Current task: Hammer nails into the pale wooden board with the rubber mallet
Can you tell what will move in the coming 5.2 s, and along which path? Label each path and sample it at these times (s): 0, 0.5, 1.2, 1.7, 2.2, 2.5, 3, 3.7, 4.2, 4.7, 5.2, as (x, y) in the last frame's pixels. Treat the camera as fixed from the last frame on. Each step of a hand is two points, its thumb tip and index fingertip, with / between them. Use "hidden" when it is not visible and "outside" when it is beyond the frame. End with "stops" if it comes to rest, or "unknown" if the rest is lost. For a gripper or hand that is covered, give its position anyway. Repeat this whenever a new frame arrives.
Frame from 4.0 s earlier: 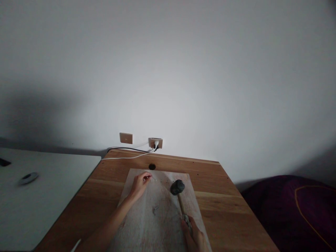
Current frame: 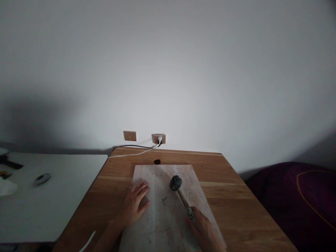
black rubber mallet with pale handle: (181, 195) (198, 198) (198, 199) (199, 200) (198, 199) (199, 199) (198, 200) (198, 199) (198, 198) (197, 198) (192, 195)
small metal nail: hidden hidden hidden (178, 196) (170, 182) (166, 175) (165, 174) (167, 176) stops
left hand: (146, 200)/(150, 189) (161, 205)/(165, 193) (173, 206)/(176, 213) (171, 203)/(176, 206) (171, 211)/(176, 217) (164, 180)/(168, 179) (163, 176)/(166, 176) (166, 175)/(168, 177) (164, 176)/(167, 172) (165, 176)/(165, 177) (165, 175)/(165, 177)
right hand: (189, 217)/(187, 208) (213, 233)/(209, 209) (211, 224)/(207, 210) (210, 224)/(207, 210) (210, 223)/(206, 210) (209, 223)/(206, 210) (209, 224)/(206, 210) (209, 223)/(206, 210) (208, 224)/(205, 211) (203, 223)/(201, 213) (198, 218)/(197, 219)

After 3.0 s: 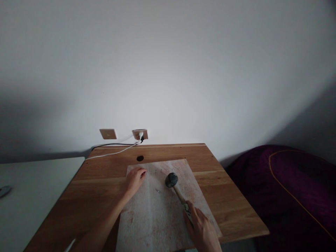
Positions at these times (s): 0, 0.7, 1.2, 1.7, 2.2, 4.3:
black rubber mallet with pale handle: (178, 193) (178, 192) (178, 191) (177, 191) (172, 189) (172, 187)
left hand: (144, 173)/(148, 172) (147, 172)/(150, 173) (145, 173)/(148, 168) (146, 173)/(146, 174) (146, 172)/(146, 174) (156, 198)/(165, 196)
right hand: (186, 215)/(185, 202) (186, 214)/(185, 202) (186, 215)/(186, 202) (182, 214)/(181, 205) (175, 211)/(176, 211) (176, 206)/(175, 205)

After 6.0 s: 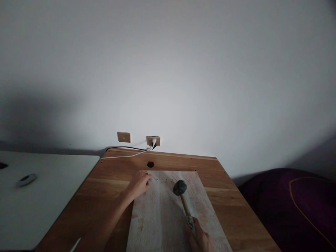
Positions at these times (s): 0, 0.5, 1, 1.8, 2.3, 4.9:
black rubber mallet with pale handle: (184, 201) (184, 201) (184, 201) (178, 198) (159, 187) hidden
left hand: (146, 182)/(151, 183) (148, 180)/(152, 181) (152, 180)/(155, 181) (152, 180)/(152, 182) (151, 184)/(153, 175) (152, 180)/(152, 171)
right hand: (189, 222)/(185, 221) (189, 222)/(185, 221) (189, 222)/(186, 221) (182, 218)/(181, 216) (161, 202)/(161, 202) unknown

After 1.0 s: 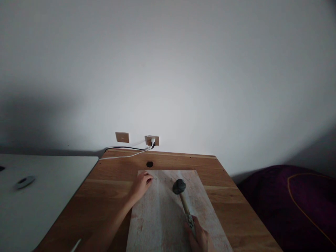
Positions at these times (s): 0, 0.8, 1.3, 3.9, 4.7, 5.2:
black rubber mallet with pale handle: (183, 200) (178, 197) (158, 186) hidden (193, 210) (229, 207)
pale wooden board: (171, 209) (171, 209) (171, 209) (171, 209) (198, 208) (215, 208)
left hand: (152, 180)/(154, 181) (151, 180)/(151, 182) (151, 184)/(152, 175) (151, 179)/(151, 171) unknown
right hand: (189, 220)/(185, 220) (181, 217)/(181, 215) (160, 202)/(160, 202) unknown

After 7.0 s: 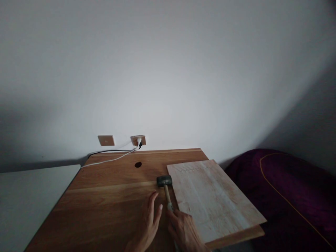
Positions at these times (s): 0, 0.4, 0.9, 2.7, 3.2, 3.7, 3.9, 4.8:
black rubber mallet with pale handle: (167, 195) (169, 194) (169, 194) (161, 205) stops
left hand: (158, 207)/(157, 194) (154, 214)/(156, 205) (164, 217)/(165, 201) (153, 225)/(160, 210) (115, 184)/(124, 178) (118, 179)/(121, 181) (119, 180)/(124, 182) (120, 174)/(121, 176)
right hand: (172, 225)/(167, 221) (187, 203)/(183, 196) (207, 196)/(207, 188) (176, 185)/(175, 186) (153, 174)/(155, 169) (151, 175)/(152, 171) (148, 176)/(150, 172) (148, 178)/(148, 175)

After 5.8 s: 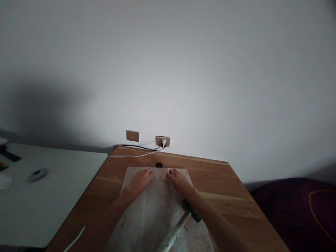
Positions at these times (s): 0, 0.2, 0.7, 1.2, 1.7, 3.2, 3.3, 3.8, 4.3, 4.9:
black rubber mallet with pale handle: (185, 218) (185, 218) (185, 218) (185, 218) (185, 218) (185, 218) (185, 218) (176, 213) (134, 205) (125, 205)
pale wooden board: (158, 206) (158, 206) (158, 206) (158, 206) (158, 206) (158, 206) (158, 206) (157, 208) (125, 200) (118, 200)
left hand: (148, 177)/(152, 178) (150, 177)/(151, 178) (153, 176)/(150, 180) (150, 176)/(152, 179) (154, 176)/(155, 179) (147, 188)/(147, 177) (148, 193)/(149, 181) (120, 247)/(128, 226) (74, 232)/(85, 216) (62, 220)/(64, 212)
right hand: (172, 179)/(168, 180) (171, 180)/(167, 178) (164, 181)/(164, 177) (165, 179)/(164, 179) (160, 180)/(158, 177) (195, 218)/(195, 203) (194, 216)/(194, 202) (190, 222)/(199, 203) (146, 231)/(155, 206) (141, 233)/(150, 205)

